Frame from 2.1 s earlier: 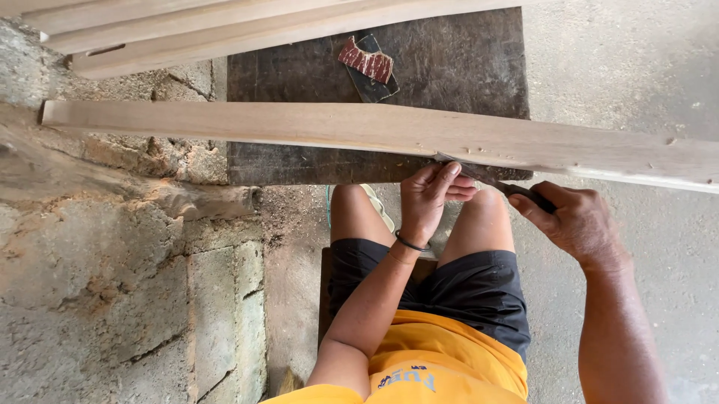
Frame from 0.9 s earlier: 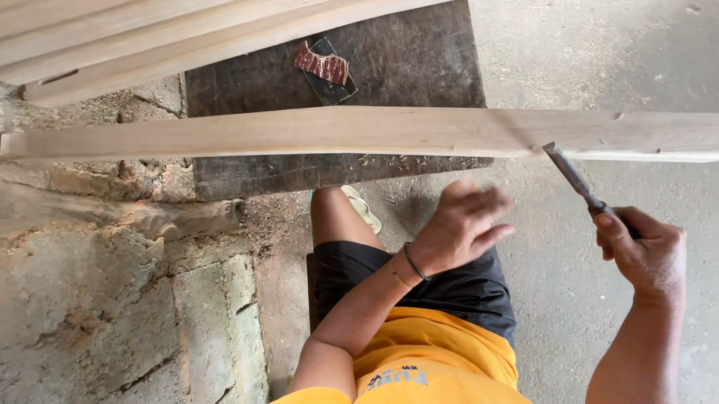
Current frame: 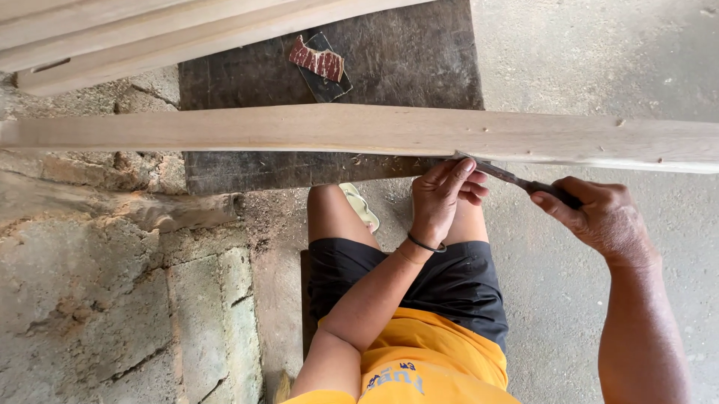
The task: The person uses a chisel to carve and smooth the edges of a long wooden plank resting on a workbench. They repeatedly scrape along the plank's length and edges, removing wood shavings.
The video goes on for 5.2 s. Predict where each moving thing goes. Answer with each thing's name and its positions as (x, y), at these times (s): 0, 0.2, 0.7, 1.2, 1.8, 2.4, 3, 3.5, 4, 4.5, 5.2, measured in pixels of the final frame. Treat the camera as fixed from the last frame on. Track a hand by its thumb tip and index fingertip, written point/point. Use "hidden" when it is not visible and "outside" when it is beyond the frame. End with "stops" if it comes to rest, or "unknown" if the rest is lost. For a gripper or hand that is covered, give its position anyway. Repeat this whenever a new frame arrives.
dark-handled chisel: (521, 183) (518, 182) (485, 176) (483, 177) (463, 188) (661, 230) (570, 189) (565, 185) (552, 183) (541, 183) (517, 178)
left hand: (470, 164)/(476, 167) (463, 163)/(471, 167) (434, 161)/(441, 169) (430, 161)/(437, 169) (365, 164)/(362, 169) (522, 167)/(550, 185) (523, 174)/(529, 175) (513, 170)/(520, 176) (500, 170)/(506, 176) (485, 170)/(491, 174) (463, 167)/(469, 171)
right hand: (542, 197)/(549, 198) (538, 194)/(549, 198) (507, 186)/(528, 194) (502, 191)/(519, 194) (480, 206)/(492, 205) (672, 244)/(657, 253) (594, 204)/(603, 204) (590, 199)/(603, 198) (574, 195)/(591, 196) (560, 194)/(578, 197) (537, 191)/(553, 194)

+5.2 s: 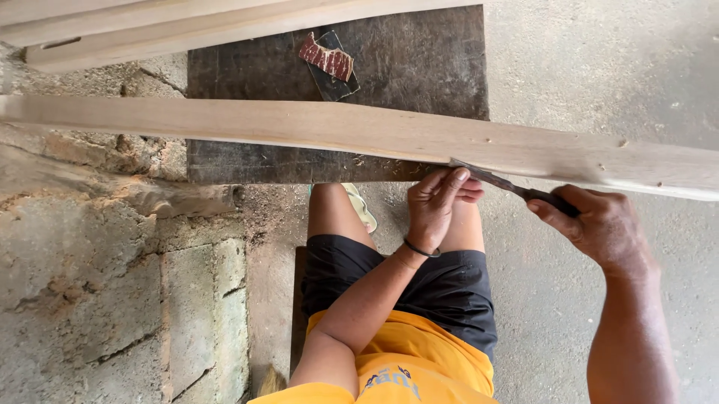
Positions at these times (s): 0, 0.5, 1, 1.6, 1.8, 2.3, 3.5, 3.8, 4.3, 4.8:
dark-handled chisel: (517, 190) (480, 199) (665, 263) (706, 270) (710, 264) (697, 252) (692, 224) (706, 227) (701, 225) (668, 218)
left hand: (464, 174)/(470, 179) (374, 167)/(376, 163) (549, 217)/(556, 170) (558, 220)/(593, 182) (610, 245)/(648, 209) (686, 229)/(693, 227) (667, 211)/(675, 220) (684, 212)/(691, 221) (674, 210)/(680, 218) (634, 202)/(638, 212)
right hand: (536, 204)/(552, 208) (497, 215)/(514, 212) (667, 281)/(666, 284) (717, 292)/(705, 298) (718, 288)/(709, 292) (714, 271)/(709, 271) (699, 235)/outside (713, 237)/outside (707, 233)/outside (675, 222)/(702, 232)

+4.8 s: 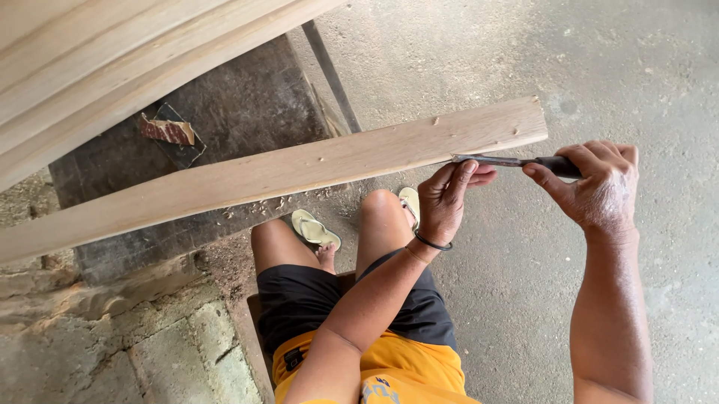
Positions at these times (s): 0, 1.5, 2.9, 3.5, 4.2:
dark-handled chisel: (522, 163) (494, 163) (459, 167) (434, 169) (422, 169)
left hand: (471, 165)/(481, 172) (445, 166)/(455, 171) (404, 173)/(413, 176) (384, 174)/(398, 181) (370, 176)/(383, 176)
right hand: (527, 165)/(554, 166) (498, 169)/(524, 163) (462, 170)/(491, 166) (438, 171)/(469, 172) (425, 171)/(455, 172)

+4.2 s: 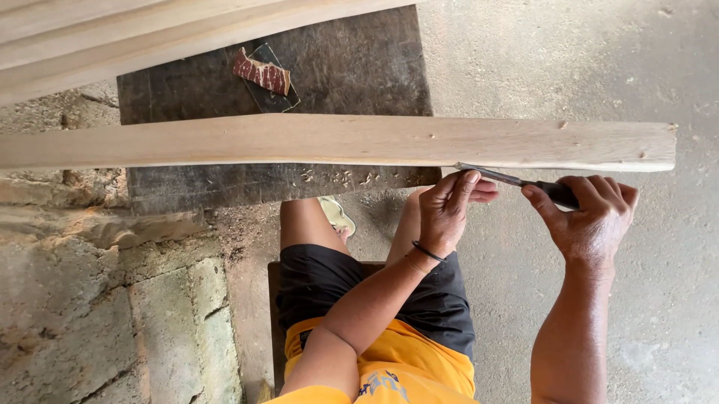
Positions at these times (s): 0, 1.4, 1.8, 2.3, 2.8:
dark-handled chisel: (520, 183) (431, 178) (406, 179) (400, 193) (323, 175)
left hand: (474, 178)/(484, 181) (384, 172)/(395, 182) (350, 172)/(363, 180) (253, 189)/(210, 155) (8, 159)/outside
right hand: (525, 185)/(556, 194) (434, 179)/(469, 194) (411, 191)/(442, 188) (408, 216)/(419, 204) (323, 195)/(335, 189)

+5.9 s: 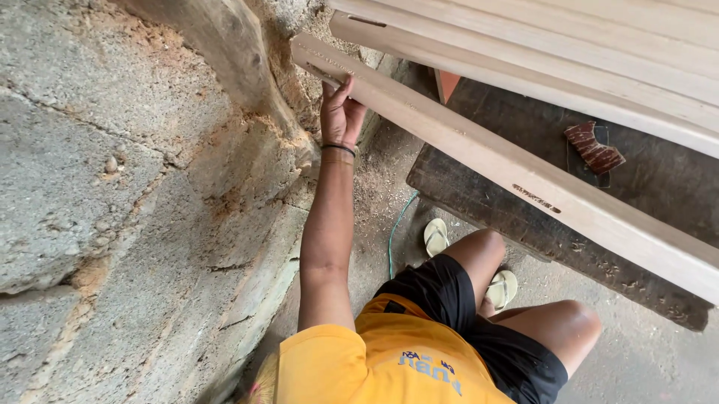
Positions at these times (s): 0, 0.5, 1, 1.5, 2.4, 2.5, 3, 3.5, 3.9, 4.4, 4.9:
long pale wooden plank: (562, 195) (564, 209) (594, 226) (587, 223) (572, 215) (572, 213) (563, 221) stops
left hand: (351, 83)/(335, 61) (348, 87)/(354, 79) (555, 201)/(565, 170) outside outside outside outside outside outside outside outside

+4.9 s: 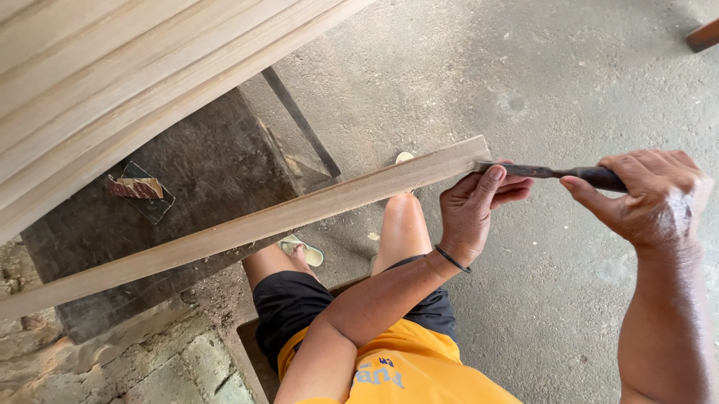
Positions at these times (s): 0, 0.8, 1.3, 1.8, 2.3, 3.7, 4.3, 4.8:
dark-handled chisel: (555, 173) (535, 175) (523, 177) (521, 178) (533, 175) (483, 186) (427, 201) (349, 264)
left hand: (499, 170)/(509, 163) (478, 177)/(493, 170) (466, 180)/(483, 181) (465, 182)/(482, 182) (477, 181)/(492, 176) (425, 191)/(438, 197) (373, 208)/(390, 208) (345, 280)/(337, 238)
right hand: (564, 176)/(601, 175) (545, 175)/(584, 172) (533, 178)/(572, 173) (531, 179)/(566, 172) (541, 176)/(577, 168) (492, 188)/(523, 186) (435, 204)/(468, 204) (347, 266)/(344, 260)

